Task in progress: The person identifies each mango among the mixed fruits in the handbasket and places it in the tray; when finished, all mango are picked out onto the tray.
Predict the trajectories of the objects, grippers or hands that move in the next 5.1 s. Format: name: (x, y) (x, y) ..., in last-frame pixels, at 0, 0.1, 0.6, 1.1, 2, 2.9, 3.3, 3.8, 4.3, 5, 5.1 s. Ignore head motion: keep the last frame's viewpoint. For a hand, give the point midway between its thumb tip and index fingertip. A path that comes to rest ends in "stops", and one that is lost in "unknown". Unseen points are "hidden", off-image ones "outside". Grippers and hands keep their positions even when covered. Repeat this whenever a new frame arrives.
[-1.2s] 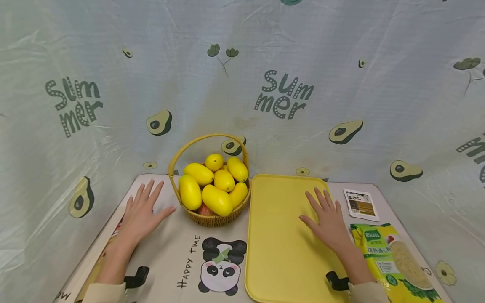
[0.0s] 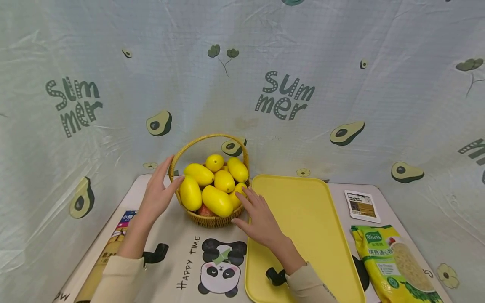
yellow mango: (217, 201) (217, 201) (214, 201) (214, 201) (214, 205) (239, 202) (259, 197) (269, 203) (264, 196) (261, 189) (261, 189)
left hand: (175, 166) (177, 162) stops
right hand: (231, 206) (226, 207) (210, 205) (210, 206) (211, 208) (236, 206) (257, 200) (266, 204) (260, 198) (257, 191) (256, 191)

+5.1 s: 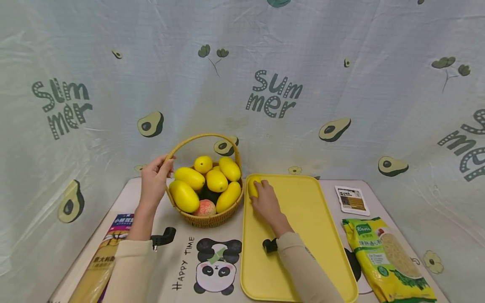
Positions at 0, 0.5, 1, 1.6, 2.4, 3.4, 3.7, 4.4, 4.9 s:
yellow mango: (228, 196) (228, 196) (228, 196) (228, 196) (222, 199) (236, 187) (245, 184) (277, 185) (278, 188)
right hand: (250, 189) (250, 189) (247, 185) (232, 189) (217, 196) (228, 185) (241, 181) (272, 182) (280, 190)

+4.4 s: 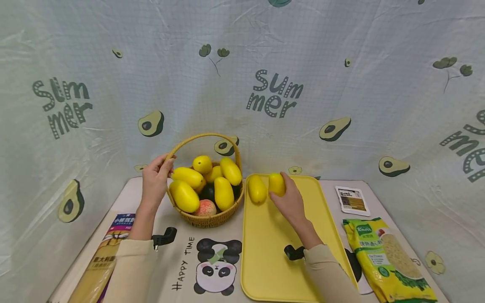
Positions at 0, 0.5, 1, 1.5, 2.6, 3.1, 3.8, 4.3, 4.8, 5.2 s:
yellow mango: (224, 194) (224, 194) (224, 194) (224, 194) (224, 194) (223, 193) (220, 192) (222, 189) (239, 181) (263, 184)
left hand: (170, 159) (172, 158) (171, 159) (172, 159) (171, 159) (170, 159) (166, 167) (165, 170) (167, 170) (171, 171)
right hand: (272, 182) (281, 190) (273, 188) (272, 188) (230, 193) (223, 193) (218, 188) (221, 187) (237, 180) (260, 183)

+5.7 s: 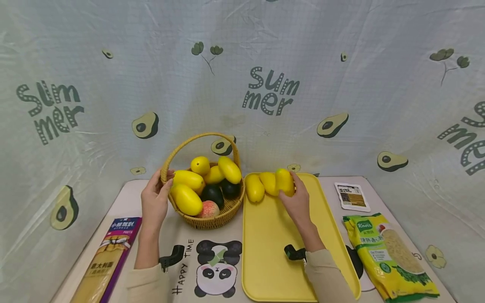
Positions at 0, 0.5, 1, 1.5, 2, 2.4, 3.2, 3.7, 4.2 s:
right hand: (281, 181) (291, 182) (290, 185) (289, 185) (270, 181) (239, 186) (194, 200) (184, 200) (184, 198)

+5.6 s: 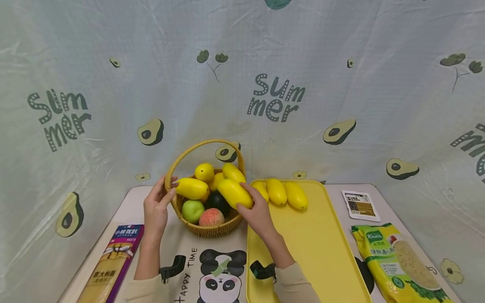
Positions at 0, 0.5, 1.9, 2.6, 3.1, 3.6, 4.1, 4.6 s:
yellow mango: (235, 194) (272, 185) (315, 194) stops
right hand: (235, 194) (271, 185) (317, 194) (321, 192) (319, 191) (305, 186) (277, 187) (247, 188)

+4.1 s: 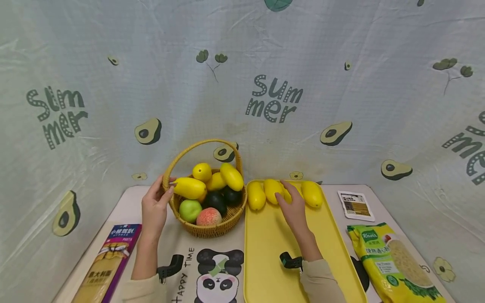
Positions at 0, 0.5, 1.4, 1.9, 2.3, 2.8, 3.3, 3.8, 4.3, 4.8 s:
yellow mango: (232, 177) (232, 177) (227, 178) (227, 179) (234, 183) (240, 189) (245, 195) (256, 208) (258, 219) (255, 223)
right hand: (275, 187) (245, 188) (226, 180) (225, 179) (232, 183) (237, 190) (243, 196) (253, 209) (255, 219) (251, 223)

